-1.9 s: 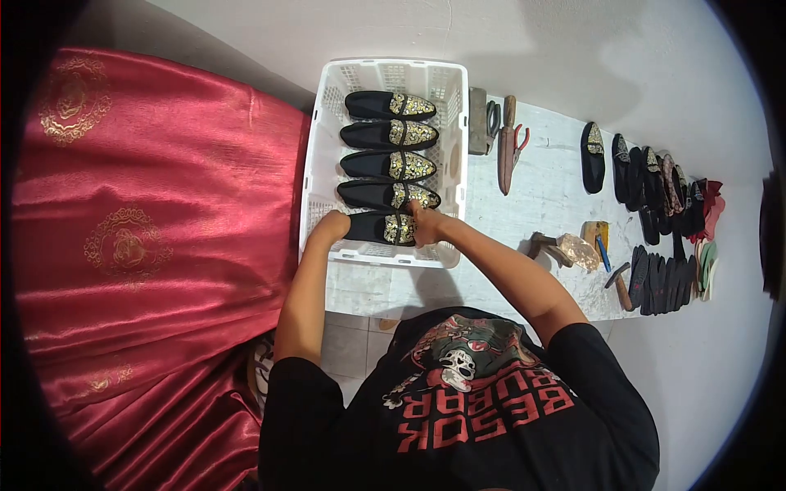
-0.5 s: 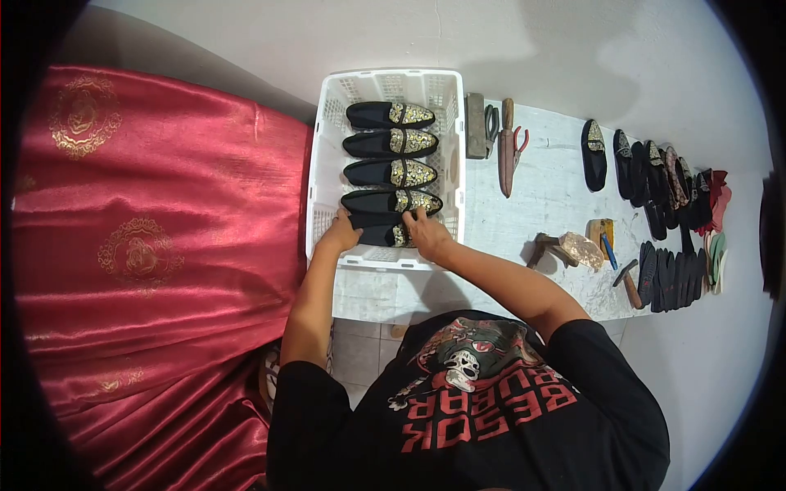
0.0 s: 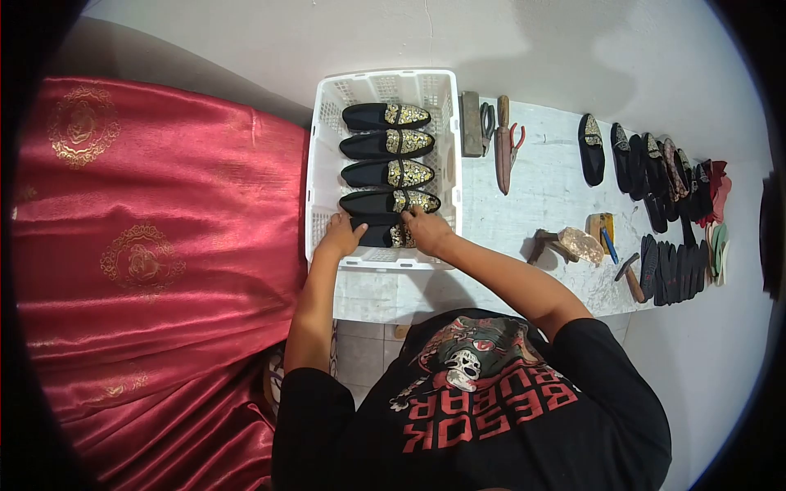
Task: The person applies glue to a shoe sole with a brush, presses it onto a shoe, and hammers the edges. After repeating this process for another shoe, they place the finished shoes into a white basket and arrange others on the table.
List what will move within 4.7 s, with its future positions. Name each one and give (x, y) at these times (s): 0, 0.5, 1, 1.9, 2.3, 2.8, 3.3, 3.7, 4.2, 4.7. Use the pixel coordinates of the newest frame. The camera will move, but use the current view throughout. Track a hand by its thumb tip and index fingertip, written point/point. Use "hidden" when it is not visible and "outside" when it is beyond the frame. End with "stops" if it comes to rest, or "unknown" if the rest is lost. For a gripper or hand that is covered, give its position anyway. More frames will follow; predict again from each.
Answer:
left hand: (364, 225)/(342, 209) (374, 218)/(369, 202) (379, 212)/(381, 196) (497, 275)/(501, 270) (556, 306)/(558, 300) (561, 309)/(561, 304) (560, 326)/(561, 320) (565, 316)/(561, 314) (630, 299)/(628, 297) (635, 302)/(631, 299)
right hand: (421, 233)/(408, 216) (407, 231)/(401, 219) (405, 226)/(411, 215) (529, 316)/(527, 309) (570, 323)/(565, 317) (595, 313)/(593, 307) (590, 339)/(588, 335) (594, 331)/(592, 326) (664, 284)/(665, 281) (641, 295)/(640, 291)

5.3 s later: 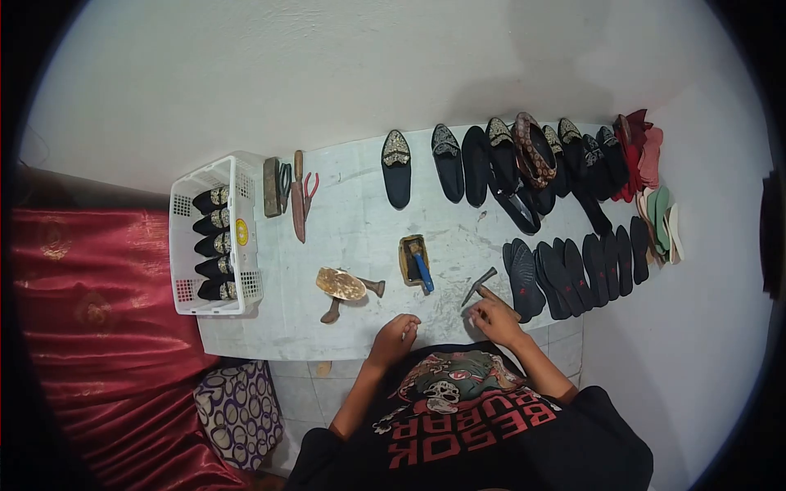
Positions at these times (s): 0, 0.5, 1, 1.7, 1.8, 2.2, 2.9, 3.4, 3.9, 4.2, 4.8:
pink-brown patterned flat shoe: (529, 152) (529, 152) (529, 152) (528, 149) (530, 145) (523, 149) (484, 157) (535, 161) stops
black loafer with silver pattern: hidden hidden hidden (554, 155) (551, 171) (570, 162) stops
black loafer with gold toe: (397, 169) (397, 169) (397, 169) (397, 169) (397, 169) (397, 169) (397, 169) (397, 169) (396, 164) (396, 170) (473, 165)
left hand: (414, 327)/(417, 322) (365, 345)/(368, 341) (459, 310)/(462, 309) (540, 192)/(538, 155) (541, 185)/(535, 154) (525, 175)/(527, 161) (495, 193)/(499, 177) (543, 198)/(548, 177) (416, 188)/(400, 176) (399, 197)/(373, 182) (478, 191)/(465, 168)
right hand: (475, 317)/(473, 314) (512, 234)/(525, 209) (539, 256)/(546, 242) (541, 192)/(552, 167) (552, 191)/(555, 176) (576, 178)/(577, 167) (546, 185)/(542, 166) (554, 177)/(556, 163) (478, 193)/(469, 179) (412, 198)/(418, 182) (493, 154)/(488, 125)

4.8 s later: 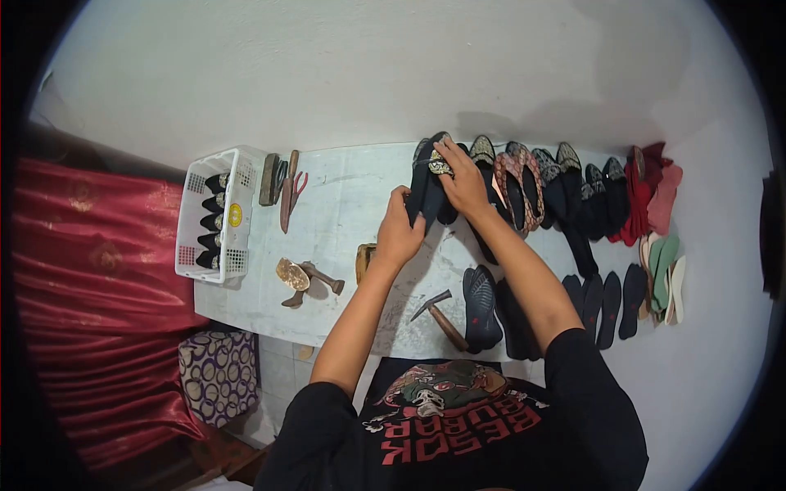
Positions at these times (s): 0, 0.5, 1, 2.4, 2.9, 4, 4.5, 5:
black loafer with gold toe: (427, 184) (431, 224) (447, 329) (279, 266) stops
black rubber sole: (481, 307) (481, 307) (481, 307) (481, 307) (481, 307) (462, 299) (397, 311) (344, 321)
left hand: (417, 211)/(405, 187) (400, 216)/(444, 229) (413, 352)/(430, 320) (261, 253)/(265, 242) (247, 273)/(246, 268) (453, 284)/(477, 292) (372, 286)/(413, 280) (323, 303)/(352, 312)
right hand: (442, 175)/(438, 145) (424, 297)/(411, 281) (453, 328)/(473, 299) (282, 293)/(285, 267) (313, 340)/(310, 329) (457, 339)/(461, 322) (439, 296)/(446, 277) (368, 295)/(361, 277)

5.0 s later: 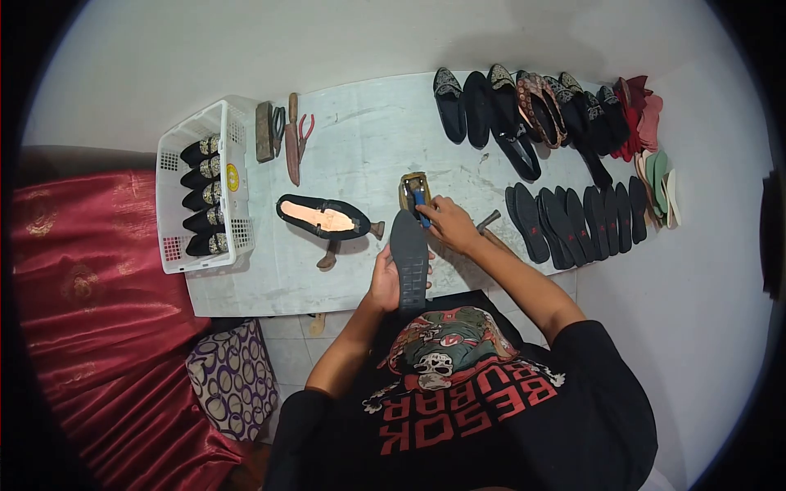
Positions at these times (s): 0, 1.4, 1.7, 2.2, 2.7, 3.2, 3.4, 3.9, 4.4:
black rubber sole: (410, 261) (420, 208) (428, 211) (435, 221) (414, 261) (403, 251) (408, 243) (422, 216) (448, 212)
blue-handled glue brush: (420, 204) (427, 241) (449, 278) (429, 205) (439, 187) (423, 181) (421, 204) (458, 245) (468, 212)
left hand: (387, 244)/(424, 245) (391, 187)/(428, 179) (399, 191)/(434, 182) (402, 202)/(436, 194) (389, 246)/(416, 234) (385, 233)/(417, 229) (390, 220)/(422, 221) (396, 201)/(427, 192) (416, 196)/(448, 189)
right hand: (430, 226)/(419, 207) (441, 256)/(426, 237) (455, 285)/(445, 272) (439, 221)/(428, 204) (438, 195)/(438, 181) (429, 189)/(426, 174) (432, 211)/(413, 198) (473, 260)/(456, 248) (470, 231)/(462, 216)

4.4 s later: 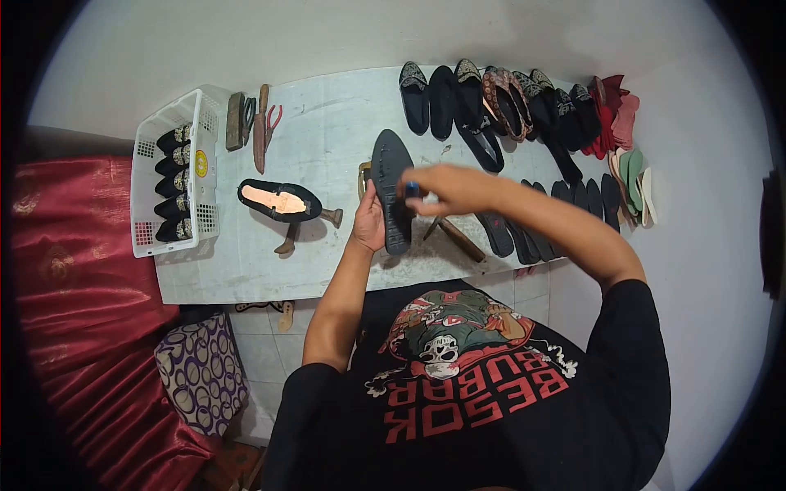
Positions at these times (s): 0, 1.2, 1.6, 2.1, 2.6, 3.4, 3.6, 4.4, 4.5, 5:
black rubber sole: (393, 191) (408, 173) (415, 210) (398, 230) (361, 254) (425, 274) (425, 277) (269, 202) stops
blue-handled glue brush: (411, 190) (451, 176) (420, 181) (420, 162) (374, 189) (377, 196) stops
left hand: (367, 180)/(400, 173) (378, 159)/(416, 148) (388, 198)/(422, 190) (374, 213)/(406, 217) (338, 242)/(365, 240) (418, 260)/(435, 252) (420, 262)/(437, 253) (254, 218)/(265, 179) (250, 218)/(263, 181) (241, 210)/(245, 176)
right hand: (412, 208)/(405, 195) (454, 194)/(445, 172) (441, 206)/(421, 192) (417, 171)/(408, 153) (378, 197)/(363, 184) (425, 228)/(428, 240) (436, 234)/(450, 251) (298, 229)/(298, 200) stops

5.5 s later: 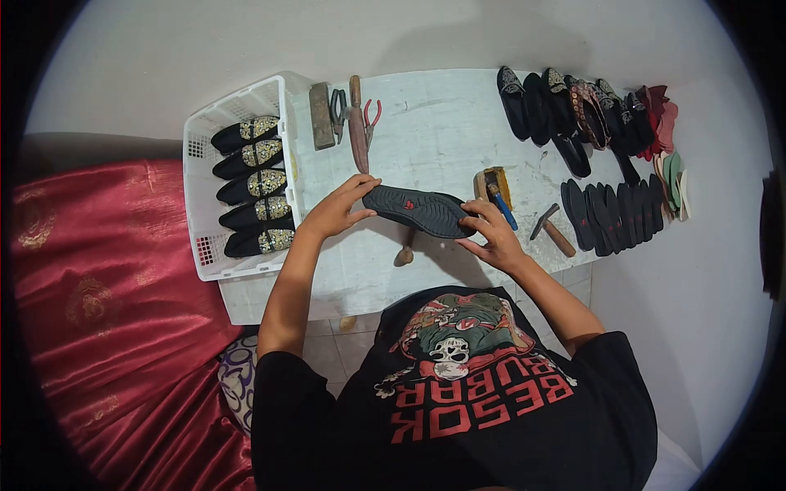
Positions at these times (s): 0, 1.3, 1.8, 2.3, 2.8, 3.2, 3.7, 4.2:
wooden-handled hammer: (555, 233) (555, 233) (555, 233) (555, 233) (549, 230) (581, 206) (511, 196) (494, 218)
left hand: (374, 217)/(381, 182) (371, 215)/(376, 180) (363, 192)/(366, 179) (350, 206)/(340, 192) (421, 243)/(449, 219) (432, 238)/(445, 185) (429, 234)/(436, 189) (433, 235)/(440, 190)
right hand: (461, 242)/(464, 222) (463, 238)/(469, 218) (455, 233)/(451, 190) (538, 244)/(542, 230) (559, 245)/(559, 227) (580, 216)/(582, 214) (515, 215)/(508, 186) (505, 233)/(496, 208)

